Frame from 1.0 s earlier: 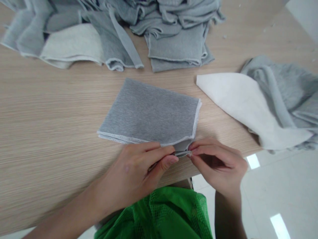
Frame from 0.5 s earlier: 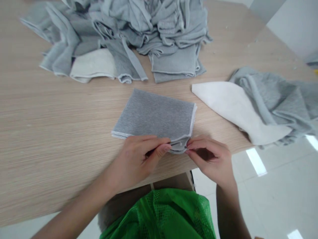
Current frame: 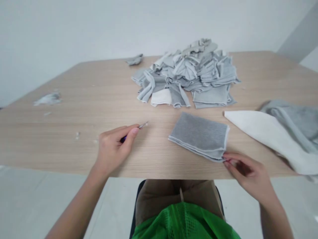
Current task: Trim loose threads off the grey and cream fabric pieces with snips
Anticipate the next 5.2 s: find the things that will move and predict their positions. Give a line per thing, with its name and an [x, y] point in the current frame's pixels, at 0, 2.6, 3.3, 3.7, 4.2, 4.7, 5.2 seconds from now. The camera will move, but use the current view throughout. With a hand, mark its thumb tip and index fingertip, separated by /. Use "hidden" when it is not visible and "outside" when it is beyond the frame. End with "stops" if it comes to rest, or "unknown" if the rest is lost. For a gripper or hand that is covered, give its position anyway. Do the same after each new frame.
folded grey fabric piece: [200, 135] [195, 131] stops
purple thread snips: [134, 131] hidden hidden [191, 172] [207, 147] stops
right hand: [224, 163]/[222, 157] [219, 146]/[213, 149] [215, 147]/[207, 143] [217, 148]/[215, 145] [219, 149]/[215, 142] [218, 148]/[215, 142] [227, 150]/[225, 145]

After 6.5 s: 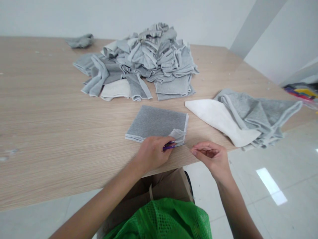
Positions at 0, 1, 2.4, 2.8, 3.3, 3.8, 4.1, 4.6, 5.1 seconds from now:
folded grey fabric piece: [158, 125] [159, 133] stops
purple thread snips: [170, 145] [176, 174] [177, 163] [177, 162] [178, 162] [178, 162] [178, 161] [178, 162] [178, 168]
loose pale thread: hidden [187, 162] [186, 162] [186, 162] [186, 163] [186, 163] [186, 163] [186, 162] [189, 169]
left hand: [170, 147]/[174, 143] [173, 181]/[178, 182] [179, 162]/[178, 171] [180, 161]/[178, 171] [182, 160]/[179, 169] [182, 160]/[180, 169] [182, 159]/[180, 169] [180, 161]/[180, 171] [179, 165]/[181, 174]
right hand: [192, 152]/[195, 150] [191, 167]/[194, 165] [191, 168]/[192, 168] [190, 168]/[192, 168] [190, 169]/[192, 169] [190, 170]/[194, 169] [191, 170]/[195, 170] [191, 172]/[195, 170] [193, 171]/[198, 170]

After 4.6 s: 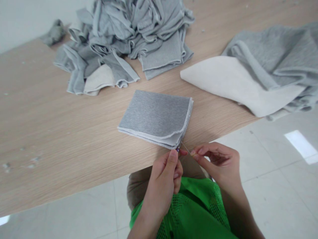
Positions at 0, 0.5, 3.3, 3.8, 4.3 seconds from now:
purple thread snips: [178, 149] [177, 156] hidden hidden hidden
loose pale thread: [186, 148] [191, 155] hidden hidden hidden
left hand: [179, 148]/[183, 157] [175, 155]/[183, 161] unknown
right hand: [194, 158]/[198, 157] [196, 157]/[202, 156] outside [97, 103]/[100, 100] [181, 121]/[188, 104]

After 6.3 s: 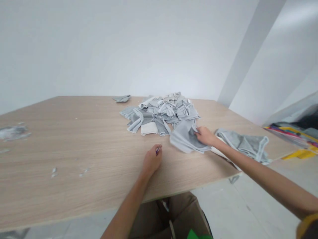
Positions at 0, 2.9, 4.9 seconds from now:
folded grey fabric piece: [188, 137] [235, 145] [242, 147]
striped grey and cream fabric piece: [173, 97] [173, 97] [176, 87]
left hand: [163, 149]/[161, 148] [161, 156]/[163, 153] unknown
right hand: [193, 126]/[193, 126] [244, 140]/[242, 134] [188, 63]/[187, 68]

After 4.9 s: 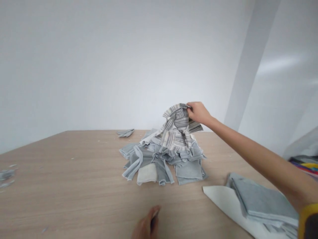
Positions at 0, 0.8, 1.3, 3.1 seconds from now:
striped grey and cream fabric piece: [178, 127] outside outside [212, 198]
right hand: [188, 110]/[187, 113] [200, 191]/[208, 200] [193, 196]/[198, 202] [219, 189]/[214, 181]

